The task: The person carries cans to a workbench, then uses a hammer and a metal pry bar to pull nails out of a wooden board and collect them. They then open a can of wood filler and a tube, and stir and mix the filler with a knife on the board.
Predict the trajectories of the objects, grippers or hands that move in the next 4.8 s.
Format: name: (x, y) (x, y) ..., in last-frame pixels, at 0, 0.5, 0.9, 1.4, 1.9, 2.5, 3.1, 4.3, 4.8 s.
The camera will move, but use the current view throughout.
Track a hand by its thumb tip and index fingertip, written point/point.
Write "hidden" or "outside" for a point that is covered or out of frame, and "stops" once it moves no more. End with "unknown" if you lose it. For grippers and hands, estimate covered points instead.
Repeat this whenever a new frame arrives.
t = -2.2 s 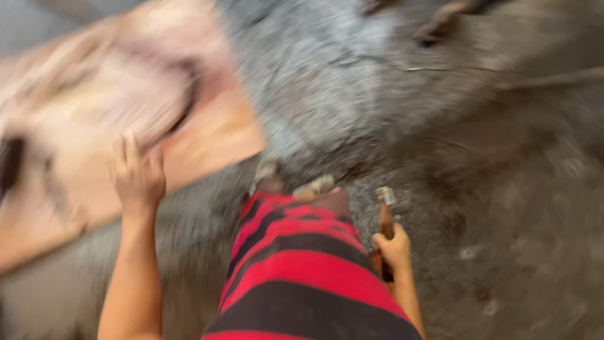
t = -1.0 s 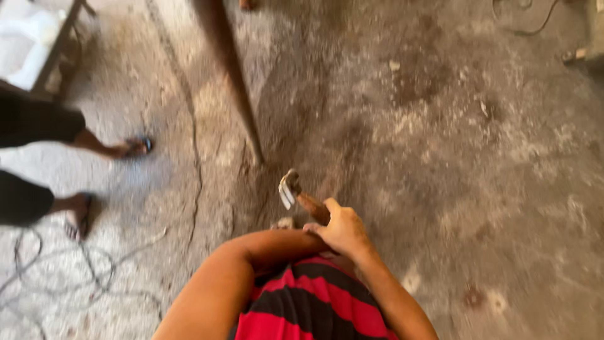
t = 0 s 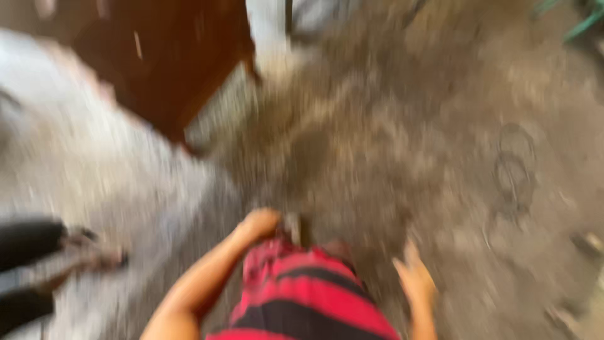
claw hammer with wooden handle: (412, 253) (439, 68) outside outside outside outside outside outside outside
left hand: (282, 229)/(279, 220) outside outside outside outside outside outside outside outside

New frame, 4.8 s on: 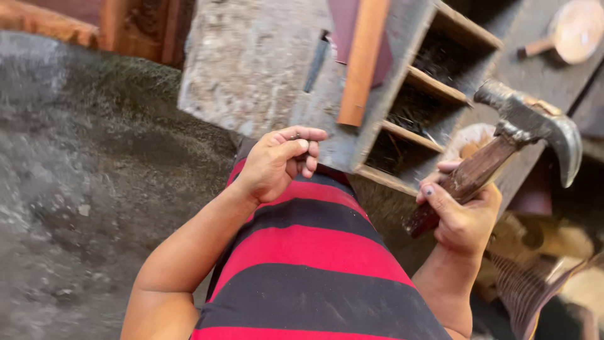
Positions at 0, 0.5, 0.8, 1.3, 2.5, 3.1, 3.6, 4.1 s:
claw hammer with wooden handle: (483, 164) (113, 109) outside outside outside hidden hidden hidden
bunch of small dark nails: (301, 147) (54, 166) hidden hidden hidden hidden hidden hidden
left hand: (305, 143)/(322, 135) (70, 151)/(83, 147) outside outside outside unknown
right hand: (428, 184)/(442, 164) (123, 151)/(119, 126) outside outside outside unknown

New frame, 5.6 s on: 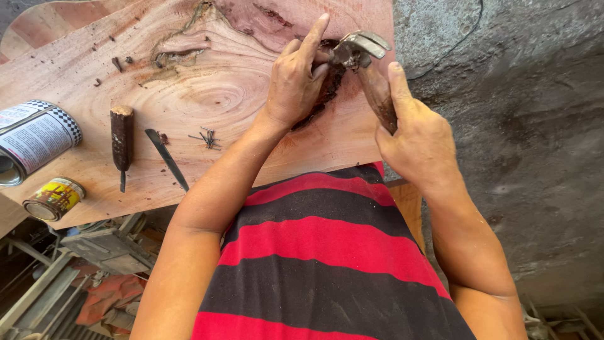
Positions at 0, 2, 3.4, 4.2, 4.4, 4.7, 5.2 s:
claw hammer with wooden handle: (375, 85) (403, 84) (395, 102) (402, 116) (401, 122) (400, 107) (417, 131)
right hand: (387, 120)/(405, 58) (405, 121)/(432, 55) (374, 127)/(418, 82) (384, 139)/(424, 99) (383, 144)/(423, 103) (381, 131)/(423, 89) (396, 150)/(435, 112)

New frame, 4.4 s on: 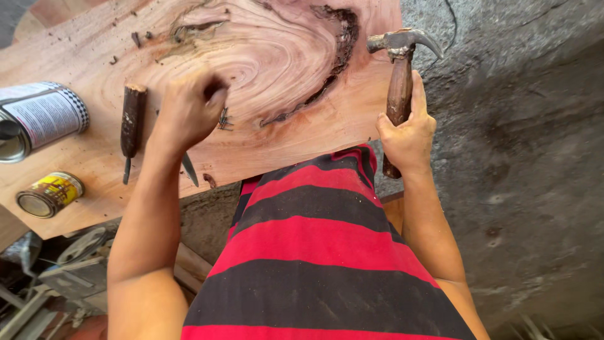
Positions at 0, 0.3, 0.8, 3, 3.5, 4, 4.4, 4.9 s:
claw hammer with wooden handle: (399, 91) (398, 72) (414, 99) (360, 65) (410, 54) (368, 61) (385, 76) (389, 122)
left hand: (226, 93)/(224, 88) (319, 40)/(322, 38) outside unknown
right hand: (384, 114)/(418, 69) (382, 99)/(417, 52) (396, 119)/(429, 80) (345, 85)/(393, 50) (381, 83)/(441, 38) (364, 76)/(401, 35) (376, 100)/(397, 66) (378, 141)/(401, 98)

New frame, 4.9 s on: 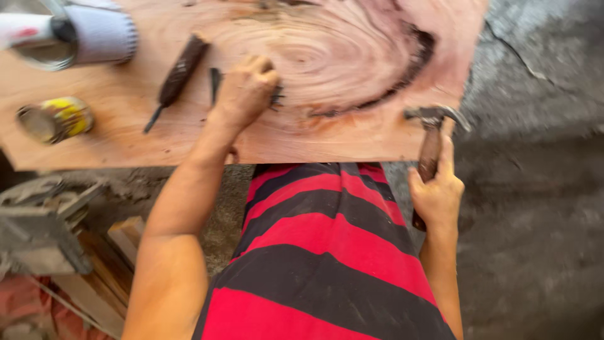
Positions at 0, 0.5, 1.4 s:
claw hammer with wooden handle: (429, 154) (443, 151) (453, 142)
left hand: (270, 82)/(272, 82) (353, 85)/(382, 67) (400, 81)/(407, 72)
right hand: (412, 169)/(449, 135) (425, 166)/(466, 134) (434, 160)/(473, 127)

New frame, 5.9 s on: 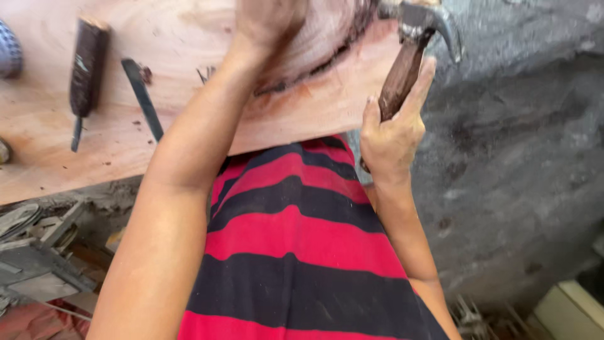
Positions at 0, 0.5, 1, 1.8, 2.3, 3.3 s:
claw hammer with wooden handle: (401, 77) (440, 79) (417, 76) (428, 63) (402, 115) (382, 107)
right hand: (370, 100)/(430, 63) (407, 99)/(463, 60) (405, 102)/(430, 49) (409, 89)/(443, 36) (384, 134)/(417, 91) (366, 130)/(402, 91)

